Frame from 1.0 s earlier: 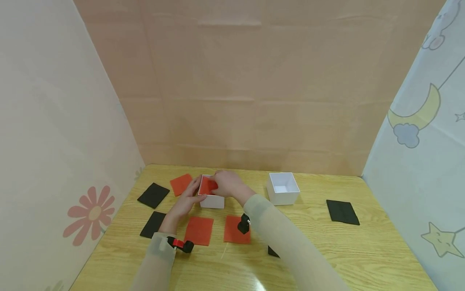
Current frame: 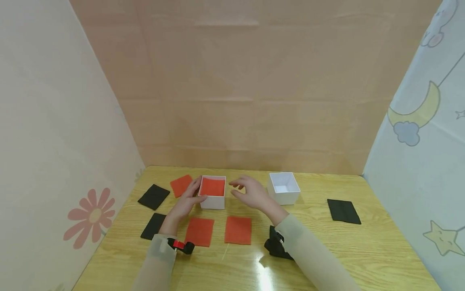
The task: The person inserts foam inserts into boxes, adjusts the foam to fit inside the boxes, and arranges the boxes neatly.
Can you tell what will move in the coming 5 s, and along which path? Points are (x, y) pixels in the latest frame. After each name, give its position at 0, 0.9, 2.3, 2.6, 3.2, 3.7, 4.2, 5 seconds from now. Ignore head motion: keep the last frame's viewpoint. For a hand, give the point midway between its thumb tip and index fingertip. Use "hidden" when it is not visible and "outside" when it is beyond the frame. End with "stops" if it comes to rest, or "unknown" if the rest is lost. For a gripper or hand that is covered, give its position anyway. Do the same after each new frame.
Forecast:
right hand: (233, 190) (241, 223) (239, 233) (241, 232) (241, 232) (241, 231) (242, 234) (243, 226)

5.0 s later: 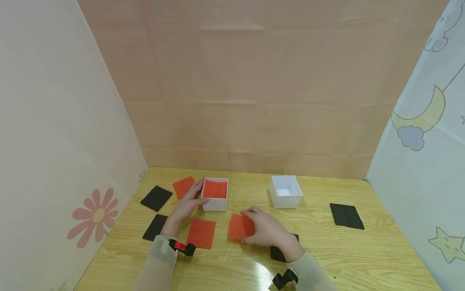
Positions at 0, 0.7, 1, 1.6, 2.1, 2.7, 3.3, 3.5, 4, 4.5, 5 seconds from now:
red foam square: (241, 227) (239, 221) (235, 202) (215, 186) stops
right hand: (245, 229) (243, 223) (239, 204) (219, 186) (216, 188) stops

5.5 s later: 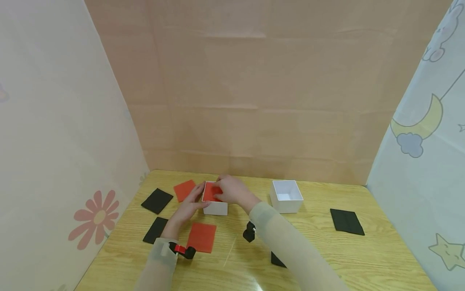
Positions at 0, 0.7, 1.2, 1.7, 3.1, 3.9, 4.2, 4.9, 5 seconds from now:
left hand: (210, 193) (209, 193) (210, 193) (210, 193) (199, 211) (206, 239) stops
right hand: (215, 194) (214, 196) (218, 186) (226, 190) stops

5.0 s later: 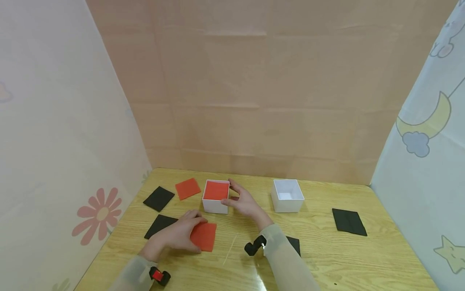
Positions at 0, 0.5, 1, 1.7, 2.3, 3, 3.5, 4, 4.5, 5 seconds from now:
red foam square: (202, 236) (202, 233) (202, 235) (199, 211) (207, 190) (216, 188) stops
left hand: (208, 240) (206, 236) (201, 236) (199, 214) (210, 192) (219, 190) stops

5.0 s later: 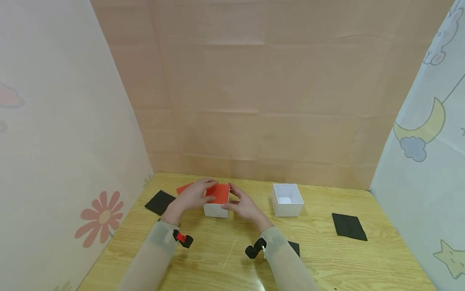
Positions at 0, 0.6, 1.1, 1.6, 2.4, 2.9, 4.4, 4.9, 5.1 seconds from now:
left hand: (220, 193) (223, 194) (222, 194) (215, 195) (216, 195) (216, 196) (196, 195) stops

